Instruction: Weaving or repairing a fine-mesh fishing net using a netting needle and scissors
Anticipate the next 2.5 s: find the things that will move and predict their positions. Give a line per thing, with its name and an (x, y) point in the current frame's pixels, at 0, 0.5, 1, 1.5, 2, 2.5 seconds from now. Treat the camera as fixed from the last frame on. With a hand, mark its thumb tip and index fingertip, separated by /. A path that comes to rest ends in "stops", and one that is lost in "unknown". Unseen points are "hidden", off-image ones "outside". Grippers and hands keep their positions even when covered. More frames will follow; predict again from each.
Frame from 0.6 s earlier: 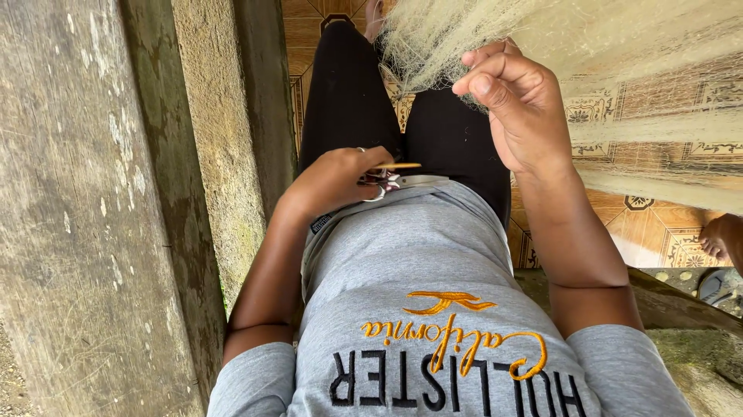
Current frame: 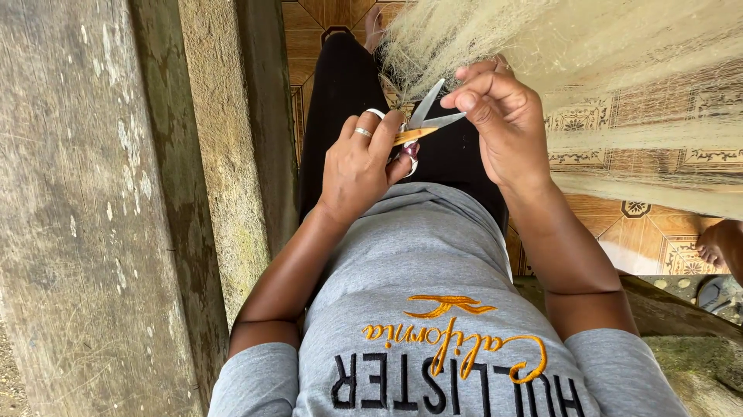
scissors with white and purple handles: (412, 127) (415, 126) (415, 123) (413, 120) (400, 118) (386, 208)
orange netting needle: (409, 136) (415, 137) (416, 133) (416, 130) (395, 131) (394, 198)
left hand: (408, 147)/(399, 115) (407, 145)/(405, 110) (405, 143)/(403, 107) (404, 141)/(404, 106) (401, 139)/(395, 110) (376, 220)/(369, 209)
right hand: (460, 93)/(451, 100) (459, 94)/(452, 104) (465, 97)/(451, 97) (460, 98)/(458, 99) (462, 90)/(448, 89) (480, 73)/(463, 81)

